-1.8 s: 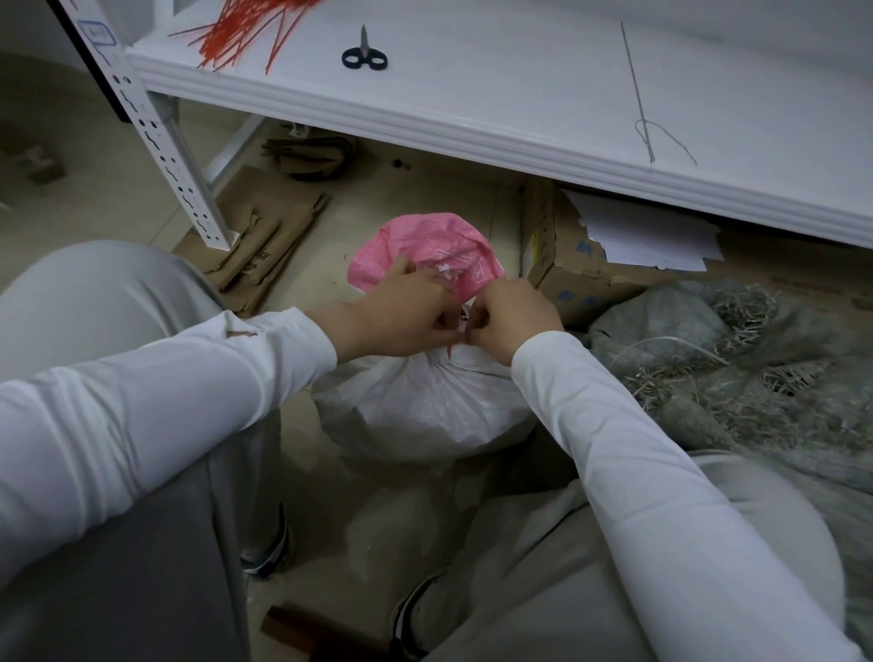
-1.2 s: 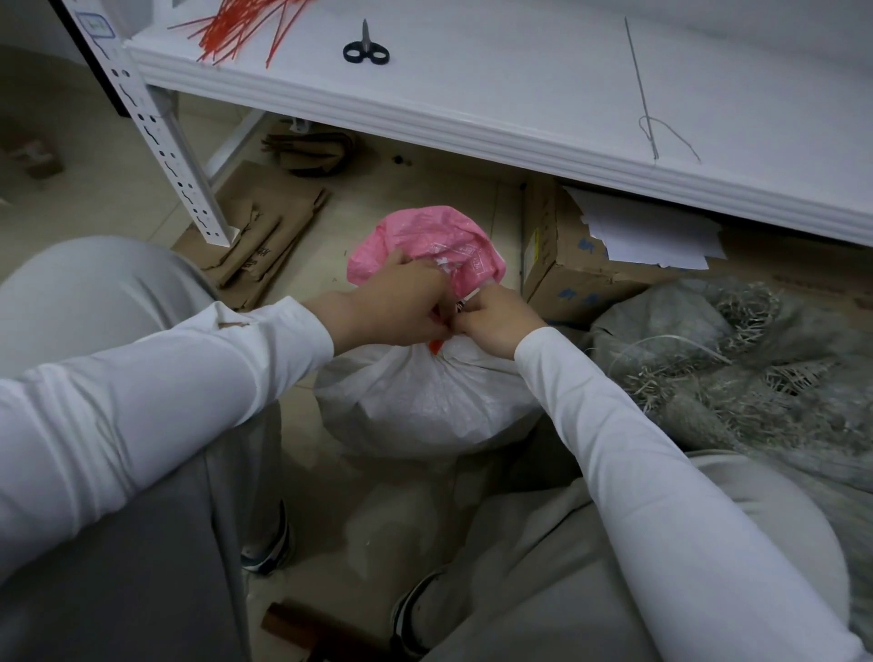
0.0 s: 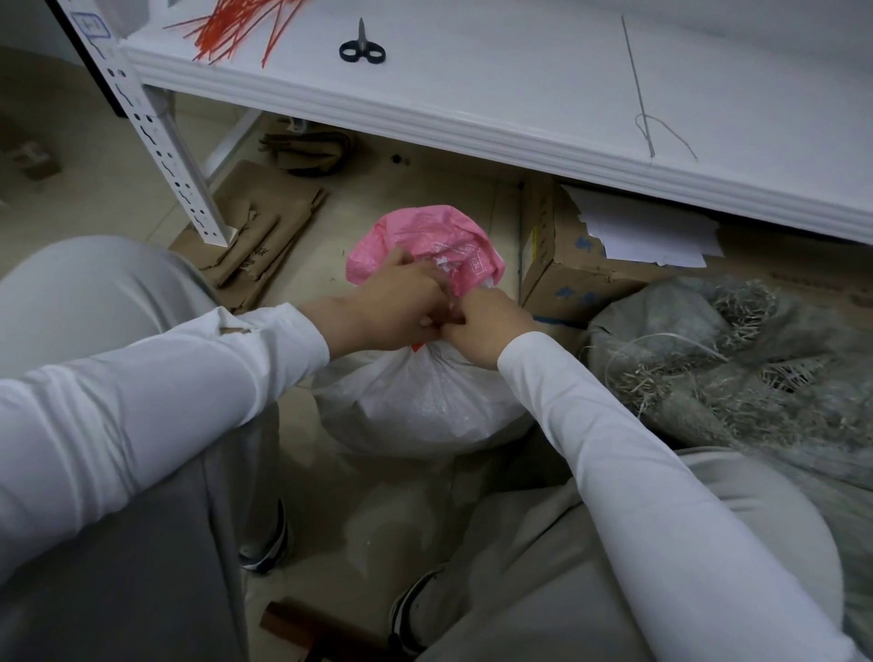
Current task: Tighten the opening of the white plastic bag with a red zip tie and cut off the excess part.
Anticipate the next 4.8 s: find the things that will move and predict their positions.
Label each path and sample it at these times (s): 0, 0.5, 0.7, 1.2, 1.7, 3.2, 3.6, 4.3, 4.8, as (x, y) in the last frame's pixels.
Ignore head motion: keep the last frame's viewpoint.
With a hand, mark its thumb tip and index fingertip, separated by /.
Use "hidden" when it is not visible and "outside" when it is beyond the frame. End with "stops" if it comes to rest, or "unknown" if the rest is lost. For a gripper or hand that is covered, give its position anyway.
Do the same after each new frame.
black-handled scissors: (362, 45) (362, 45) (362, 45) (362, 45) (362, 45) (362, 45) (359, 39) (397, 81) (518, 194)
red zip tie: (423, 343) (425, 324) (424, 323) (444, 316) (422, 324) stops
left hand: (445, 321)/(446, 319) (445, 313)/(438, 310) (445, 307)/(443, 302) (450, 309)/(447, 304) (446, 318)/(439, 311) (382, 109)/(380, 77) (355, 68)/(348, 58) (401, 95)/(394, 87) (476, 223)/(497, 213)
right hand: (444, 321)/(456, 338) (448, 306)/(465, 323) (449, 300)/(467, 321) (452, 306)/(457, 313) (451, 304)/(452, 312) (404, 113)/(393, 108) (412, 144)/(398, 135) (454, 143)/(442, 131) (534, 194)/(533, 226)

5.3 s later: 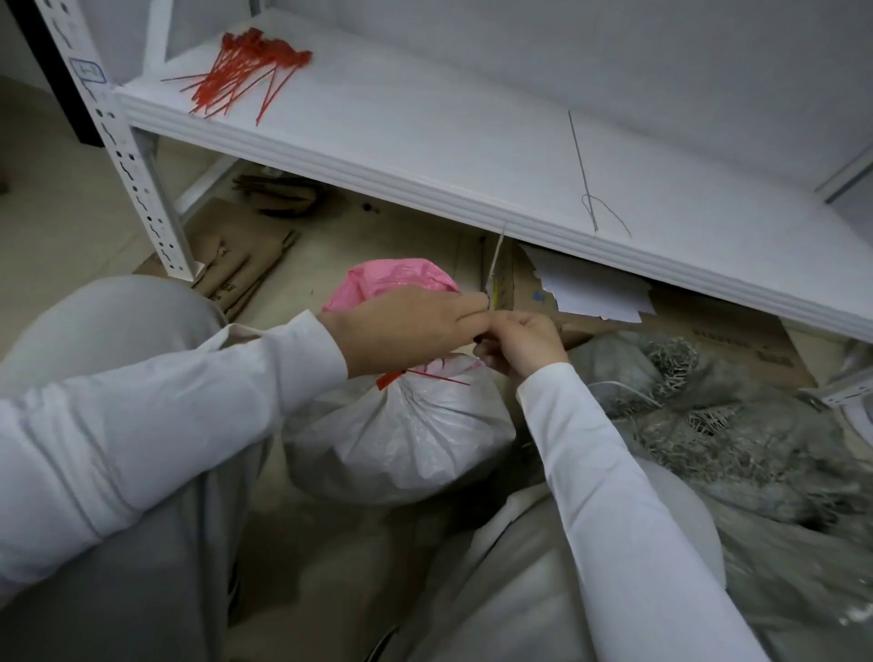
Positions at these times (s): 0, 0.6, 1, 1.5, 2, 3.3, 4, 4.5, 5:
black-handled scissors: (490, 289) (517, 325) (496, 371) (446, 357) (428, 359) (416, 360) (414, 357) (414, 355) (422, 353)
red zip tie: (397, 374) (394, 368) (393, 338) (396, 350) (394, 349) (387, 355) (377, 354) (382, 354) (383, 348)
left hand: (449, 333)/(472, 325) (434, 342)/(409, 355) (426, 310)/(413, 317) (446, 328)/(437, 326) (445, 325)/(437, 324) (457, 325)/(450, 323) (426, 329)/(424, 317) (439, 330)/(434, 326) (435, 322)/(430, 317)
right hand: (476, 322)/(474, 330) (504, 355)/(526, 362) (486, 401)/(508, 376) (448, 368)/(459, 350) (448, 367)/(451, 357) (424, 376)/(437, 348) (428, 371)/(438, 353) (425, 370)/(435, 333) (439, 362)/(447, 350)

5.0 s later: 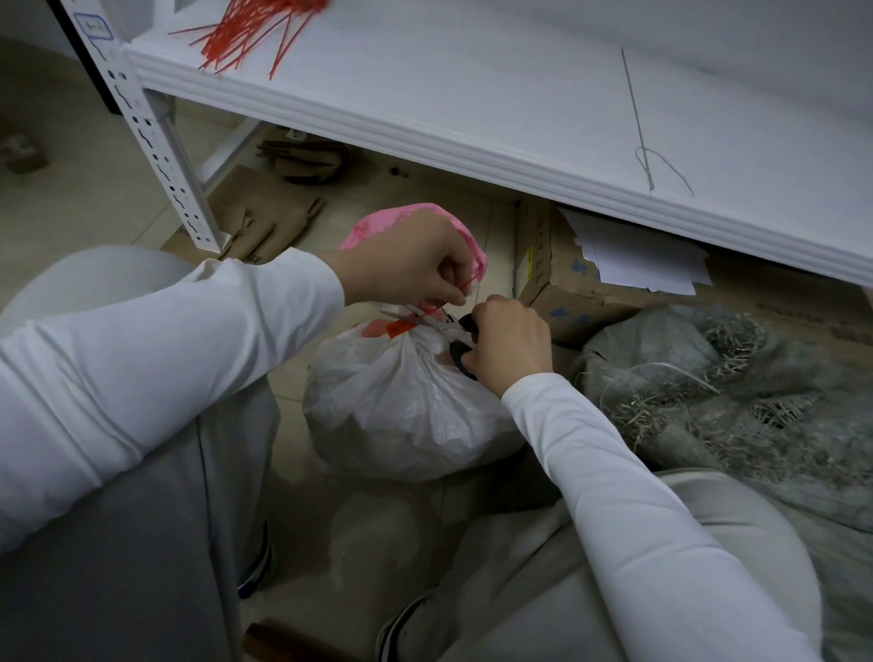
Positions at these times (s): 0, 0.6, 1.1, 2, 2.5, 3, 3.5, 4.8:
black-handled scissors: (449, 330) (443, 330) (444, 328) (440, 329) (445, 329) (443, 329) (442, 329) (465, 320)
left hand: (463, 298)/(458, 292) (469, 306)/(464, 303) (468, 299)/(463, 296) (472, 303)/(468, 301) (467, 294)/(462, 289) (468, 291)/(464, 290) (471, 298)/(465, 293) (469, 194)/(464, 204)
right hand: (468, 340)/(477, 327) (452, 344)/(466, 322) (450, 340)/(471, 325) (444, 345)/(463, 326) (456, 336)/(479, 333) (447, 338)/(477, 338) (445, 346)/(472, 340) (465, 327)/(491, 330)

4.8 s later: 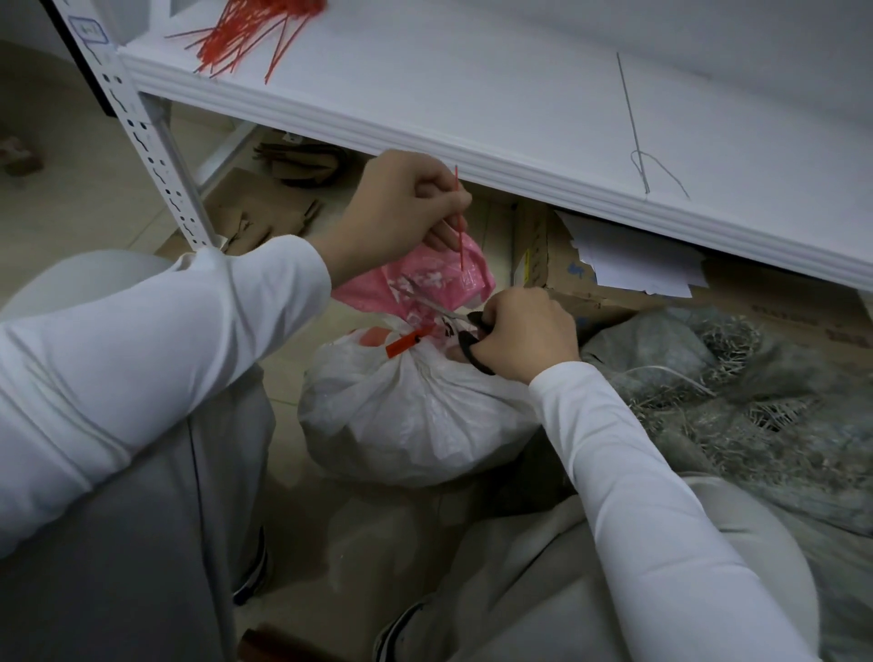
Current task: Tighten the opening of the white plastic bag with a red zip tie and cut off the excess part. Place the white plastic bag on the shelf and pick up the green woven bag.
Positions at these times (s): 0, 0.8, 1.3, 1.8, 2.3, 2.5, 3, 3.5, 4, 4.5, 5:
white plastic bag with pink top: (413, 375) (413, 375) (413, 375) (413, 375) (413, 375) (413, 375) (413, 375) (413, 375) (421, 369) (438, 307) (427, 311)
black-handled scissors: (461, 324) (456, 172) (413, 123) (394, 137) (436, 124) (456, 117) (381, 95) (388, 85) stops
red zip tie: (408, 341) (408, 341) (408, 341) (408, 341) (408, 341) (408, 341) (408, 341) (408, 341) (423, 328) (428, 267) (459, 262)
thin red zip tie tail piece: (458, 218) (364, 102) (321, 60) (341, 73) stops
left hand: (464, 199)/(459, 208) (365, 120)/(371, 129) (322, 80)/(322, 93) (335, 77)/(325, 71) (425, 83)/(413, 106) (472, 139)/(467, 167) (386, 89)/(381, 109) (394, 88)/(366, 68) (389, 258)/(418, 240) (440, 221)/(421, 209) (482, 187)/(457, 193)
right hand: (461, 331)/(487, 333) (434, 198)/(454, 213) (376, 150)/(392, 164) (371, 156)/(385, 164) (408, 140)/(416, 154) (434, 129)/(430, 146) (400, 149)/(412, 137) (371, 195)/(413, 171) (454, 241)/(458, 253) (481, 195)/(480, 179) (428, 337)/(500, 259)

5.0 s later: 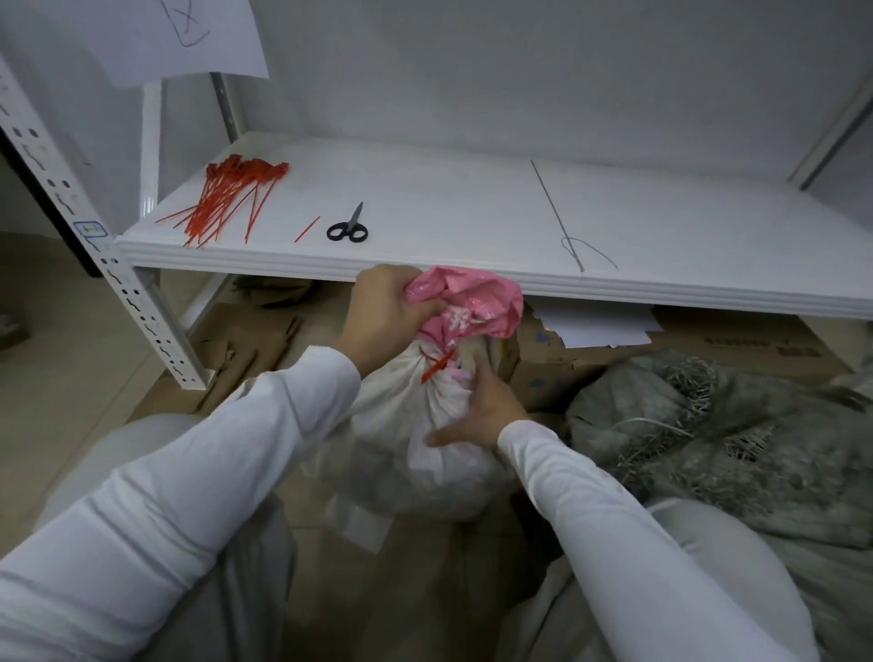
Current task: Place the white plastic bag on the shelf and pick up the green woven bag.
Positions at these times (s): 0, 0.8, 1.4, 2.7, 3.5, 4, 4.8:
white plastic bag with pink top: (416, 410) (610, 267) (753, 130) (806, 107) (802, 145) (796, 170) (802, 184)
red zip tie: (436, 366) (762, 66) outside outside hidden hidden hidden
left hand: (443, 304)/(423, 313) (708, 82)/outside (784, 216)/(772, 23) (819, 165)/(804, 62) (821, 203)/(810, 157) (740, 228)/(717, 167) (752, 313)/(816, 268)
right hand: (421, 438)/(472, 351) (754, 168)/(749, 176) outside (822, 118)/(867, 69) (805, 225)/(831, 185) (843, 217)/(828, 227) (779, 305)/(794, 310)

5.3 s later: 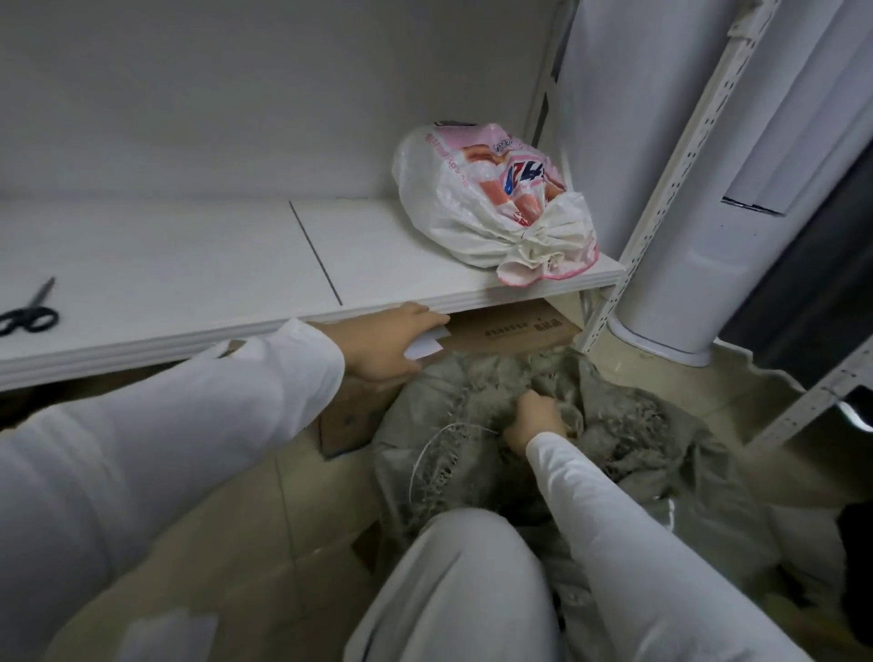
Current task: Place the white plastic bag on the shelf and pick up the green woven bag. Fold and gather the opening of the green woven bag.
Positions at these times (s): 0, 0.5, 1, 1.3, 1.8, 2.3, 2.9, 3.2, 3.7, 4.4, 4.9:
green woven bag: (587, 464) (506, 426) (513, 422) (436, 401) (312, 398) (286, 438) (351, 469) (297, 476) (274, 502) (320, 510) (288, 514)
left hand: (426, 363)/(447, 311) (231, 365)/(224, 354) (233, 306)/(228, 317) (134, 238)/(103, 280) outside outside outside outside outside (112, 489)/(75, 471) (110, 348)/(127, 321)
right hand: (515, 424)/(517, 423) (219, 349)/(213, 350) (411, 395)/(409, 373) (374, 315)/(362, 279) (26, 250)/(23, 243) outside (163, 443)/(187, 418) outside/(44, 364) outside/(48, 382) (205, 362)/(243, 340) (148, 443)/(202, 379)

